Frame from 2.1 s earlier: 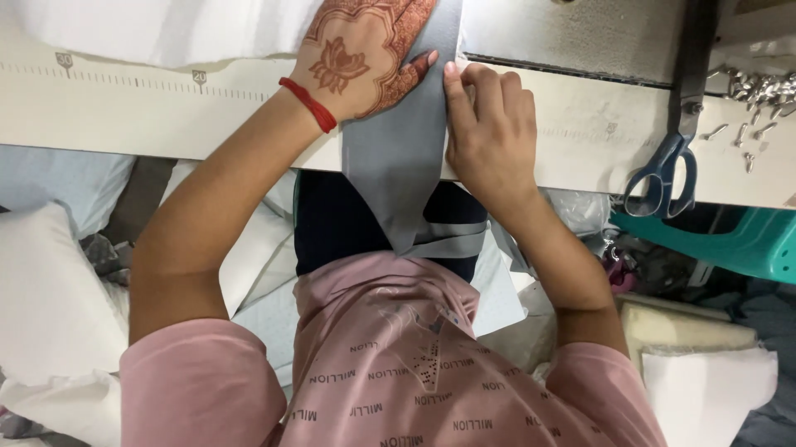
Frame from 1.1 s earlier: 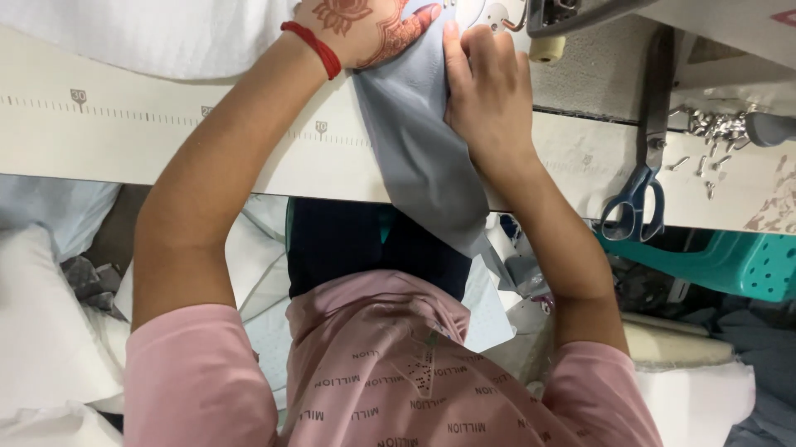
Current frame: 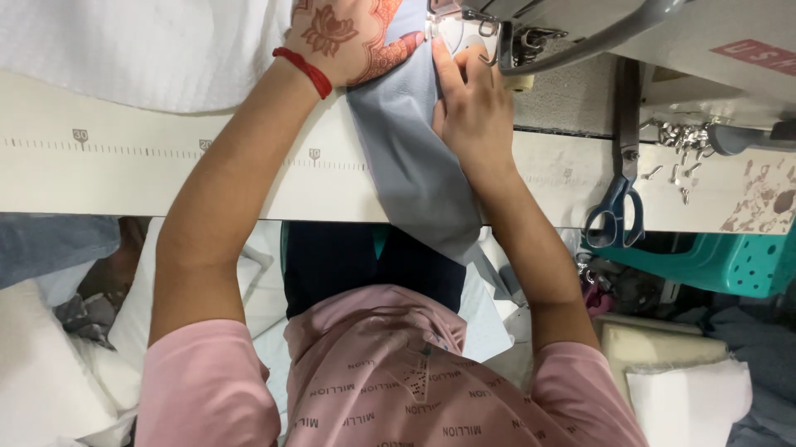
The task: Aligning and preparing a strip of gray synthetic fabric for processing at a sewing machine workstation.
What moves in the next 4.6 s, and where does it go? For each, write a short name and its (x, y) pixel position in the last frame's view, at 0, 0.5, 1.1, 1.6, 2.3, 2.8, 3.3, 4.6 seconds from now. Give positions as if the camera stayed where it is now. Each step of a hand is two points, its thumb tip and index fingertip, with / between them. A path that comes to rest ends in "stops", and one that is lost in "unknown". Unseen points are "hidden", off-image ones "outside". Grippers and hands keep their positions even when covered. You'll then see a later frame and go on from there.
gray fabric strip: (408, 149) (403, 148) (405, 181) (434, 224) (335, 188) (354, 177) (357, 180) (342, 197)
white quilted panel with gray border: (140, 43) (122, 48) (106, 157) (188, 152) (143, 160) (164, 139) (170, 135) (162, 151)
right hand: (448, 94)/(436, 41) (448, 149)/(443, 121) (436, 300)/(434, 290) (469, 304)/(444, 276) (338, 270)/(337, 257) (374, 257)/(375, 255) (369, 286)/(378, 289) (344, 296)/(344, 287)

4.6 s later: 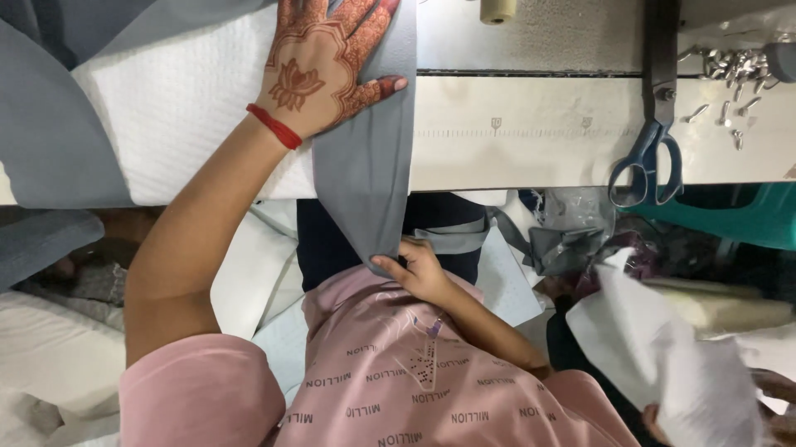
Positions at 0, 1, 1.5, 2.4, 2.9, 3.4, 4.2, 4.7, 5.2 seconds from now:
gray fabric strip: (367, 155) (361, 137) (361, 165) (367, 181) (374, 191) (368, 175) (366, 154) (362, 147) (359, 169)
white quilted panel with gray border: (174, 112) (162, 120) (155, 124) (157, 139) (178, 138) (184, 105) (184, 101) (159, 115) (160, 117)
right hand: (374, 261)/(374, 252) (373, 251)/(376, 240) (378, 285)/(373, 276) (386, 292)/(391, 289) (380, 279)/(384, 273) (379, 285)/(376, 276) (385, 267)/(382, 259) (387, 258)/(389, 251) (395, 310)/(390, 297)

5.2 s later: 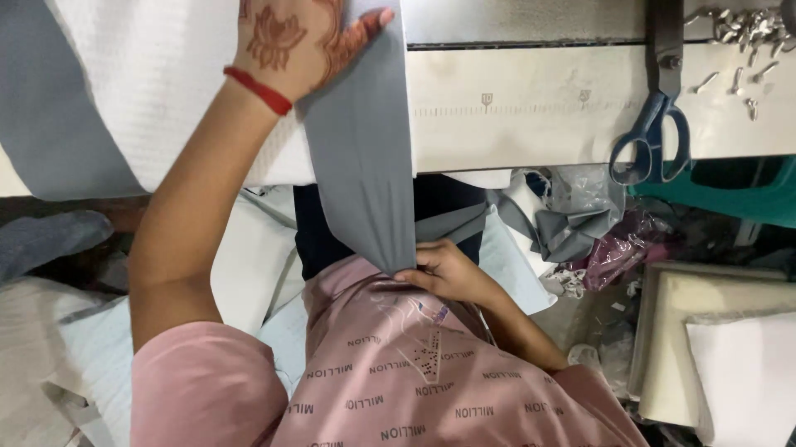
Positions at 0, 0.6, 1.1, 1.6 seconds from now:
white quilted panel with gray border: (173, 88) (175, 85) (190, 84) (171, 100)
right hand: (400, 281)/(395, 269) (407, 270)/(403, 261) (402, 257)/(398, 248) (400, 248)/(397, 240)

